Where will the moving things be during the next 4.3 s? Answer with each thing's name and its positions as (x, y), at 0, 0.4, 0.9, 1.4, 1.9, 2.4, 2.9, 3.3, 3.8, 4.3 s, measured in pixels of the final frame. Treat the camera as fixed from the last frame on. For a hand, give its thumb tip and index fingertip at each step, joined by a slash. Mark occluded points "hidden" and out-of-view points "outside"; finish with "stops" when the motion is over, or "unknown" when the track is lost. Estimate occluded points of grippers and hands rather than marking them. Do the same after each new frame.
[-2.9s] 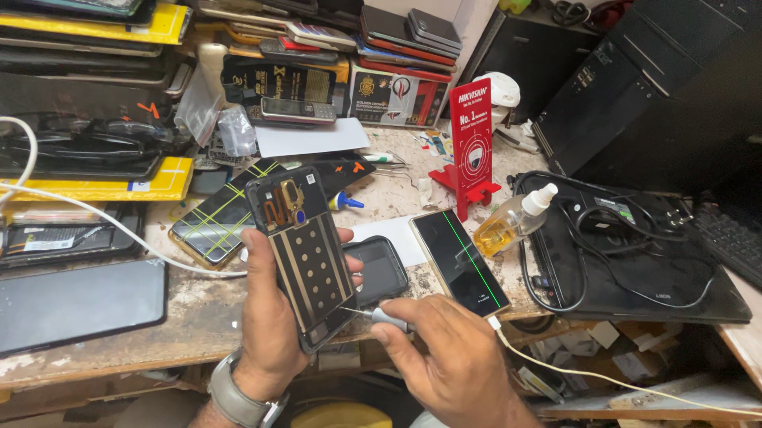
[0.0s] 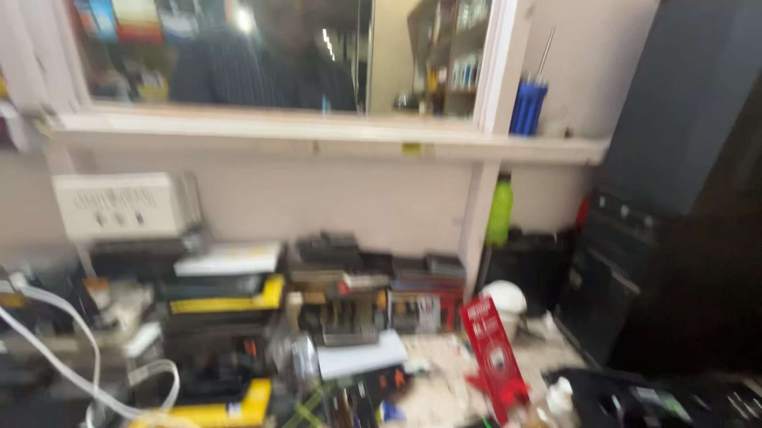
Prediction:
left hand: (314, 395)/(378, 399) outside outside outside outside outside outside outside outside outside

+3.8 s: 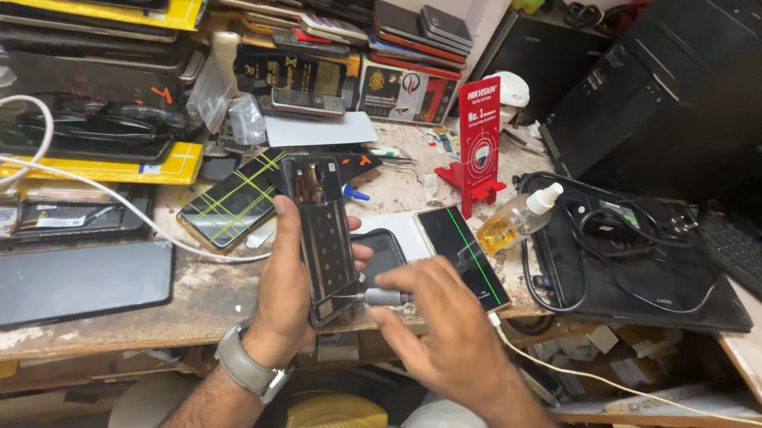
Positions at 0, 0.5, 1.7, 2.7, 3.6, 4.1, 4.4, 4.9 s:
blue smartphone with back cover removed: (321, 240) (320, 239) (329, 254) (331, 244) (325, 237) (322, 236) (320, 235) (317, 229)
silver precision screwdriver: (380, 297) (381, 298) (394, 270) (386, 318) (364, 319) (364, 312) (371, 307) (369, 302)
left hand: (277, 202)/(352, 222) (274, 204)/(350, 220) (287, 215)/(358, 235) (279, 206)/(362, 224) (282, 205)/(354, 221) (281, 202)/(352, 220) (282, 200)/(351, 218) (278, 196)/(344, 207)
right hand: (386, 309)/(385, 289) (385, 308)/(388, 281) (407, 289)/(398, 272) (406, 327)/(403, 314) (372, 328)/(374, 307) (370, 331)/(370, 299) (372, 317)/(374, 292) (376, 312)/(377, 286)

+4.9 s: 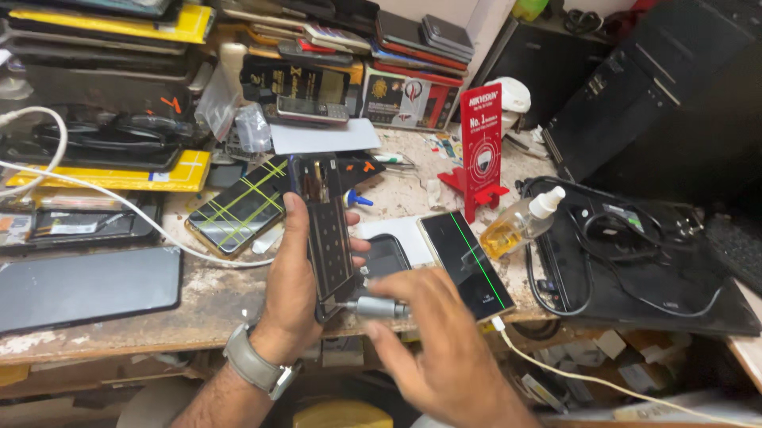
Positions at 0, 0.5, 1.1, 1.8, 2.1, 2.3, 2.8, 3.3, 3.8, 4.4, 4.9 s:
blue smartphone with back cover removed: (323, 235) (323, 234) (322, 230) (348, 258) (349, 258) (339, 253) (324, 238) (326, 237) (320, 235) stops
silver precision screwdriver: (374, 307) (370, 308) (371, 304) (392, 279) (403, 281) (411, 286) (364, 328) (371, 327) (354, 325) (375, 312) (372, 313)
left hand: (284, 203)/(349, 213) (282, 198)/(345, 208) (282, 196)/(346, 202) (319, 221)/(366, 239) (326, 219)/(365, 238) (306, 211)/(361, 235) (272, 199)/(357, 218) (282, 201)/(348, 209) (279, 197)/(343, 204) stops
right hand: (381, 316)/(381, 290) (376, 316)/(382, 288) (388, 322)/(386, 310) (404, 300)/(400, 287) (417, 305)/(411, 290) (425, 309)/(422, 295) (380, 345)/(382, 327) (376, 343)/(374, 315) (367, 350)/(366, 318) (374, 320)/(375, 293) (378, 317)/(374, 295)

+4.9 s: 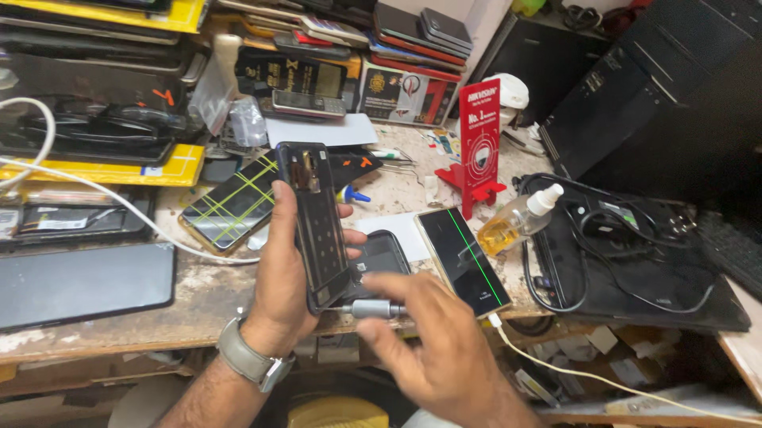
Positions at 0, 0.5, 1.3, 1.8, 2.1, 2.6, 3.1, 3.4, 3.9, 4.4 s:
blue smartphone with back cover removed: (314, 226) (311, 231) (312, 230) (326, 261) (338, 261) (272, 246) (293, 316) (295, 311) (303, 319) (260, 323)
silver precision screwdriver: (369, 309) (368, 315) (361, 313) (387, 282) (392, 287) (420, 206) (391, 212) (400, 219) stops
left hand: (273, 191)/(338, 197) (269, 193)/(335, 199) (269, 195)/(332, 200) (291, 219)/(351, 241) (313, 221)/(359, 247) (209, 213)/(303, 213) (271, 270)/(294, 255) (271, 267)/(305, 262) (290, 279)/(315, 255) (250, 291)/(257, 253)
right hand: (375, 313)/(371, 292) (375, 326)/(373, 294) (375, 331)/(371, 313) (399, 293)/(397, 280) (408, 301)/(405, 287) (410, 209)/(425, 201) (394, 216)/(402, 211) (383, 258)/(384, 243) (359, 287)/(352, 271) (374, 290)/(371, 282)

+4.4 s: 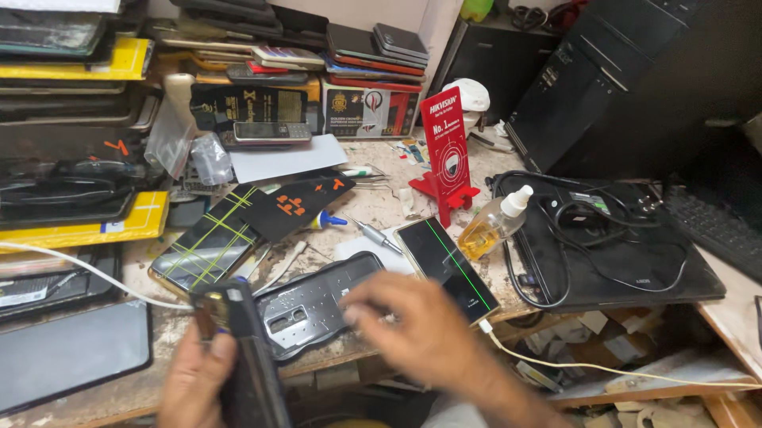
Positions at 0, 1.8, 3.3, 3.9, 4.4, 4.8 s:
blue smartphone with back cover removed: (244, 363) hidden (240, 343) (267, 377) (274, 379) (277, 378)
thin flat metal pry tool: (248, 266) hidden (249, 204) (268, 336) (260, 334) (269, 335)
right hand: (356, 312)/(353, 304) (519, 297)/(519, 286) (268, 205)/(254, 196) (299, 341)/(300, 333) (279, 338)/(279, 333) (286, 338)/(287, 334)

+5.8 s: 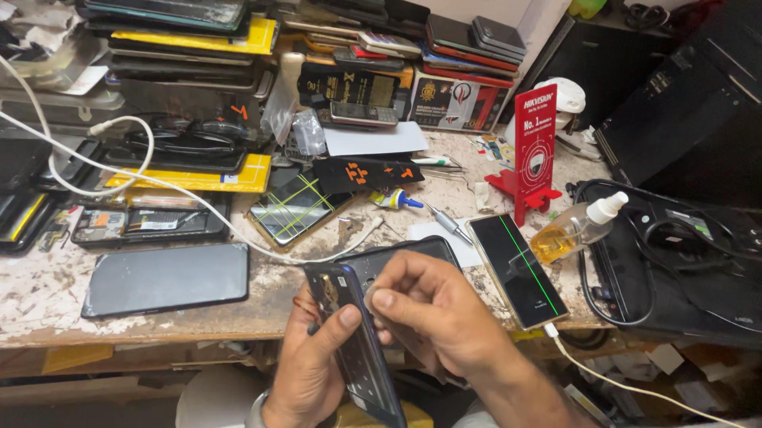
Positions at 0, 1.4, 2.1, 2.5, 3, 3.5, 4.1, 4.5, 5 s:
blue smartphone with back cover removed: (355, 345) (367, 299) (361, 294) (367, 296) (360, 294) (354, 296) (374, 250) (342, 240) (337, 241)
thin flat metal pry tool: (370, 297) hidden hidden hidden hidden hidden (442, 334) (469, 329) (459, 332)
small SIM card tray: hidden hidden (415, 253) (416, 252) (412, 269) stops
left hand: (353, 311)/(350, 286) (392, 277)/(380, 243) (386, 270)/(370, 240) (389, 270)/(373, 240) (381, 266)/(365, 233) (364, 262)/(349, 235) (350, 246)/(362, 202) (354, 245)/(341, 216) (374, 253)/(327, 222)
right hand: (381, 297)/(381, 298) (416, 259)/(422, 259) (415, 252)/(409, 247) (418, 251)/(409, 245) (428, 252)/(410, 243) (423, 267)/(421, 256) (422, 295)/(396, 275) (428, 307)/(417, 290) (422, 309)/(410, 289)

